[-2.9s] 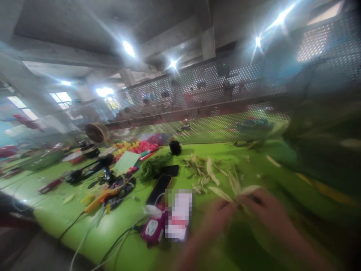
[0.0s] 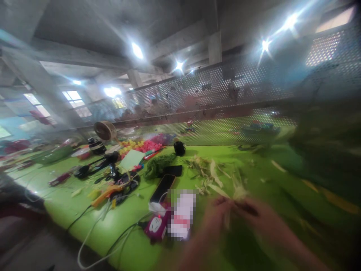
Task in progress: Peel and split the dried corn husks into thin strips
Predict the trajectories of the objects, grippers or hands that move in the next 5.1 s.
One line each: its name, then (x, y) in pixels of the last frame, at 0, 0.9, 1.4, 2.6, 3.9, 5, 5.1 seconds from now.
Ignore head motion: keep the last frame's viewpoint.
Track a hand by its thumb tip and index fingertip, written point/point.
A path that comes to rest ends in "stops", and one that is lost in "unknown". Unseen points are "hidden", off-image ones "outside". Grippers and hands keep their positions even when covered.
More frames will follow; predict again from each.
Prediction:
pale dried corn husk bunch: (234, 197) (234, 198) (233, 194) (228, 193) (238, 200) (234, 199) (235, 199)
left hand: (236, 201)/(235, 206) (234, 203)/(233, 204) (233, 199)/(233, 200) (225, 197)/(225, 196) (249, 211)/(245, 200) (235, 209)/(234, 204) (234, 211)/(238, 209)
right hand: (236, 208)/(235, 213) (235, 208)/(238, 215) (237, 210)/(239, 214) (238, 219)/(223, 210) (245, 202)/(245, 207) (240, 207)/(240, 208) (241, 206)/(240, 205)

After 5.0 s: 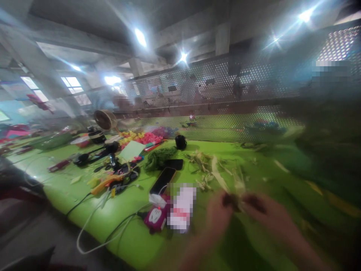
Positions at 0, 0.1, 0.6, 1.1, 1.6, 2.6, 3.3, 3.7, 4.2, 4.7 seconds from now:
left hand: (236, 205)/(236, 201) (235, 207)/(239, 206) (240, 203)/(242, 204) (238, 200)/(240, 204) (234, 199)/(234, 206) (241, 214)/(241, 218) (238, 201)/(241, 211) (240, 207)/(241, 211) (239, 214)/(237, 207) (238, 220)/(238, 211)
right hand: (242, 204)/(241, 204) (243, 203)/(242, 202) (252, 193)/(247, 195) (247, 204)/(241, 201) (241, 199)/(237, 201) (244, 209)/(236, 207) (244, 198)/(242, 204) (242, 204)/(239, 209) (241, 206)/(236, 208) (245, 213)/(236, 213)

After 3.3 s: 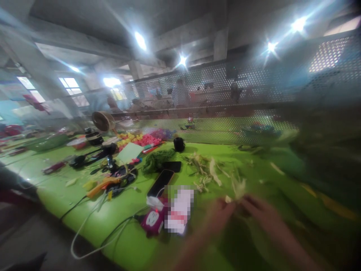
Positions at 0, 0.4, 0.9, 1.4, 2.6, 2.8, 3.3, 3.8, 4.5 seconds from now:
pale dried corn husk bunch: (237, 196) (235, 201) (235, 200) (236, 201) (232, 199) (229, 194) (229, 193) (230, 195) (234, 200)
left hand: (235, 203)/(238, 213) (237, 209)/(238, 213) (236, 216)/(234, 209) (235, 222)/(235, 214) unknown
right hand: (241, 200)/(238, 206) (238, 206)/(235, 211) (238, 209)/(233, 211) (242, 215)/(233, 215) (241, 214)/(229, 207) (239, 207)/(233, 205) (231, 211)/(226, 206) (233, 212)/(228, 207) (240, 202)/(238, 201)

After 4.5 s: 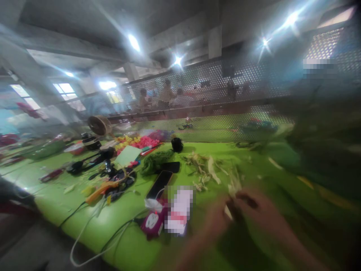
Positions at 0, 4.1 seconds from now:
left hand: (234, 209)/(237, 211) (232, 197)/(233, 204)
right hand: (239, 199)/(237, 198) (236, 212)/(229, 212)

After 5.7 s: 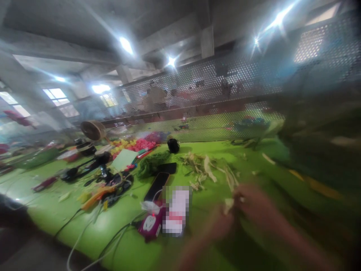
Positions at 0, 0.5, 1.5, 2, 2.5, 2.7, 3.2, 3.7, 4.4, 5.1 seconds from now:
pale dried corn husk bunch: (232, 200) (239, 197) (227, 188) (224, 187) (228, 189) (229, 188) (235, 192) (241, 188) (240, 196) (242, 195)
right hand: (235, 199)/(233, 201) (242, 192)/(240, 194) (228, 203)/(229, 211) (231, 202)/(231, 206) (235, 195)/(236, 199) (233, 197)/(233, 200) (236, 193)/(239, 201) (243, 185)/(246, 191) (238, 193)/(242, 198) (243, 189)/(246, 194)

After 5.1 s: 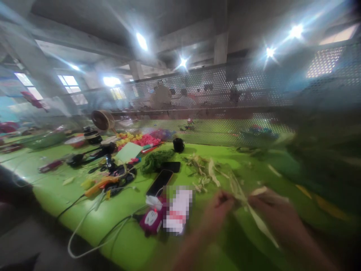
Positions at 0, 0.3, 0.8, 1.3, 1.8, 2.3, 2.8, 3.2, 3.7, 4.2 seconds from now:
pale dried corn husk bunch: (247, 202) (244, 204) (246, 206) (244, 203) (243, 203) (249, 206) (239, 197) stops
left hand: (236, 199)/(233, 202) (242, 207)/(238, 206) (233, 203)/(238, 209) (252, 218)/(249, 216) (245, 207)/(249, 209) (259, 217)/(259, 211) (239, 199)/(239, 201) (240, 204)/(241, 204) (245, 207)/(244, 208) (244, 207)/(243, 208)
right hand: (249, 197)/(251, 202) (246, 202)/(249, 207) (248, 204)/(250, 208) unknown

